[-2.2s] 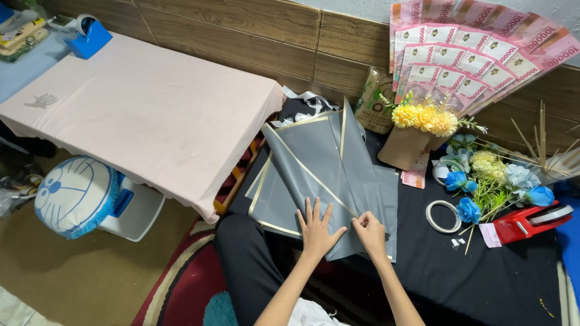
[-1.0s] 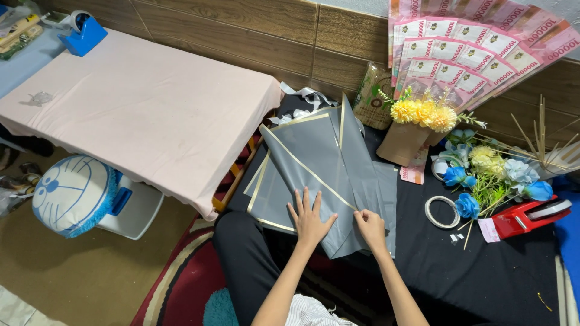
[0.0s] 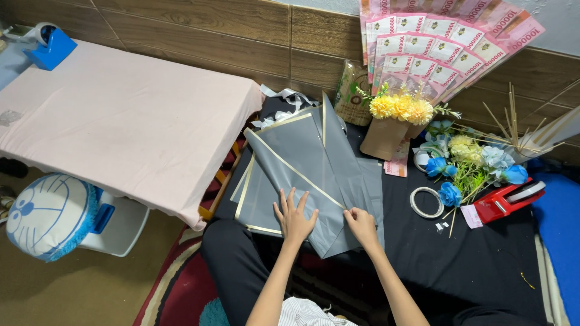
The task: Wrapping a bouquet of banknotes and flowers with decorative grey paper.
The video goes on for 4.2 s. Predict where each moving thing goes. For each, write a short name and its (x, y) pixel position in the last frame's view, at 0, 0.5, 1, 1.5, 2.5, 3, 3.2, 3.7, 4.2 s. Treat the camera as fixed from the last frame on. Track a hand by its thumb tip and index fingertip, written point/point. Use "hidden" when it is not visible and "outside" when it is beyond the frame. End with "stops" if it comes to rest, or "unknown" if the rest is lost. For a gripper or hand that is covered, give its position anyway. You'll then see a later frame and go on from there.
right hand: (346, 211)/(347, 220) (498, 212)/(507, 211) (499, 198)/(500, 203) (486, 205)/(482, 208) (333, 188)/(324, 181) (321, 188)/(299, 168) (322, 187)/(298, 168) (318, 183)/(296, 164) (323, 193)/(311, 161)

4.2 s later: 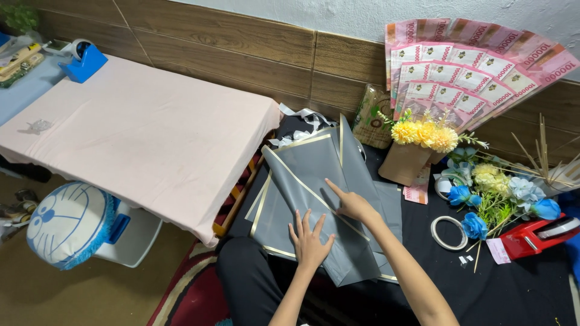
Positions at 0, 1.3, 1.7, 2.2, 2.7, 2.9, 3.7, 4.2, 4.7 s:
folded grey wrapping paper with gold trim: (326, 197) (328, 203) (326, 203) (327, 202) (329, 201) (330, 203) (324, 205) (323, 211) (313, 201)
left hand: (334, 236)/(325, 217) (298, 202)/(291, 187) (299, 201)/(290, 186) (304, 204)/(292, 187) (311, 205)/(296, 186) (306, 206)/(289, 188) (316, 250)/(294, 229) (309, 252)/(294, 234) (298, 241)/(284, 223)
right hand: (338, 214)/(327, 181) (356, 227)/(368, 217) (364, 222)/(369, 219) (357, 221)/(365, 215) (351, 222)/(361, 217) (349, 224)/(360, 215) (410, 167)/(426, 153) (409, 167)/(416, 156) (411, 168)/(420, 156)

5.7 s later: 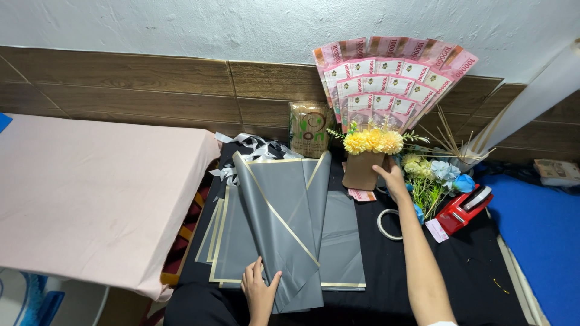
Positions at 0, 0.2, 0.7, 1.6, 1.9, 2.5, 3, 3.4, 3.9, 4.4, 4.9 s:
left hand: (280, 273)/(260, 257) (281, 274)/(264, 250) (286, 278)/(274, 260) (286, 271)/(272, 255) (287, 274)/(274, 255) (295, 278)/(295, 266) (276, 287)/(268, 272) (276, 295)/(264, 278) (277, 291)/(268, 273) (283, 295)/(275, 273) (282, 294)/(274, 272)
right hand: (373, 163)/(382, 150) (367, 202)/(369, 194) (320, 244)/(323, 238) (325, 244)/(328, 239) (330, 247)/(333, 243) (353, 258)/(351, 253) (324, 272)/(324, 277) (323, 272)/(324, 274) (326, 271)/(327, 273) (330, 269)/(333, 275) (331, 269)/(332, 274)

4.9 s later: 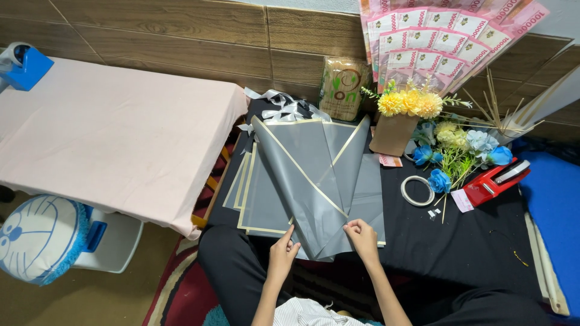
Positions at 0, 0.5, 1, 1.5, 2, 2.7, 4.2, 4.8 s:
folded grey wrapping paper with gold trim: (314, 183) (315, 182) (315, 182) (316, 183) (317, 182) (315, 189) (313, 194) (314, 195)
banknote bouquet with yellow flowers: (424, 74) (424, 74) (424, 74) (424, 72) (423, 68) (322, 195) (320, 213) (321, 213)
left hand: (298, 244)/(292, 224) (300, 243)/(293, 224) (298, 241)/(285, 223) (321, 234)/(321, 224) (320, 236)/(320, 223) (306, 246)/(307, 236) (301, 240)/(299, 227) (302, 240)/(300, 227)
right hand: (346, 226)/(347, 231) (346, 226)/(348, 230) (350, 223)/(353, 229) (401, 132)/(417, 120) (402, 132)/(413, 124) (337, 244)/(335, 242) (336, 256)/(342, 251) (337, 255)/(342, 251)

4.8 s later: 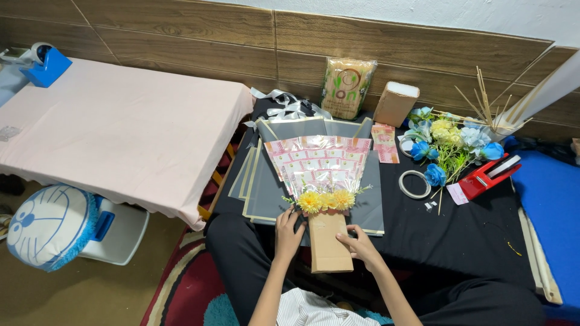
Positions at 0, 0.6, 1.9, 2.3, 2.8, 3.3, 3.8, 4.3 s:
left hand: (304, 223)/(302, 211) (304, 225)/(302, 211) (303, 228)/(291, 213) (320, 226)/(298, 209) stops
right hand: (336, 234)/(342, 232) (336, 232)/(341, 231) (335, 230)/(353, 215) (334, 229)/(353, 224) (345, 224)/(346, 222) (341, 219)/(339, 224) (339, 219)/(344, 216) (339, 218)/(345, 215)

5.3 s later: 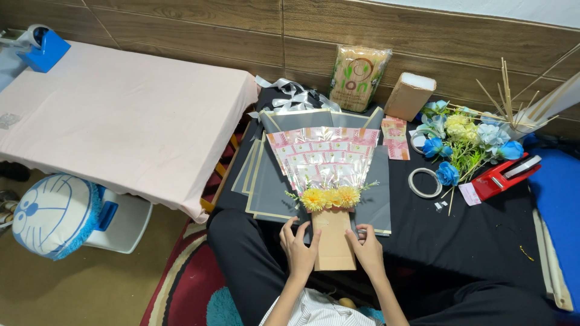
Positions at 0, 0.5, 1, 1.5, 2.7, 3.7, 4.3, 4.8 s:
folded grey wrapping paper with gold trim: (324, 176) (326, 174) (325, 173) (295, 162) (317, 170) (312, 165) stops
banknote bouquet with yellow flowers: (327, 183) (330, 180) (329, 179) (350, 150) (439, 65) (427, 66) stops
left hand: (319, 231)/(310, 224) (325, 232)/(315, 219) (327, 235)/(313, 219) (335, 218)/(322, 196) (336, 148)/(329, 136) (288, 161)/(281, 143) (265, 176)/(256, 159) (265, 175)/(258, 160)
right hand: (348, 231)/(357, 231) (347, 231)/(351, 225) (348, 230)/(354, 222) (361, 214)/(367, 200) (413, 117)/(426, 107) (508, 193)/(507, 189) (490, 174)/(493, 181) (483, 176)/(486, 181)

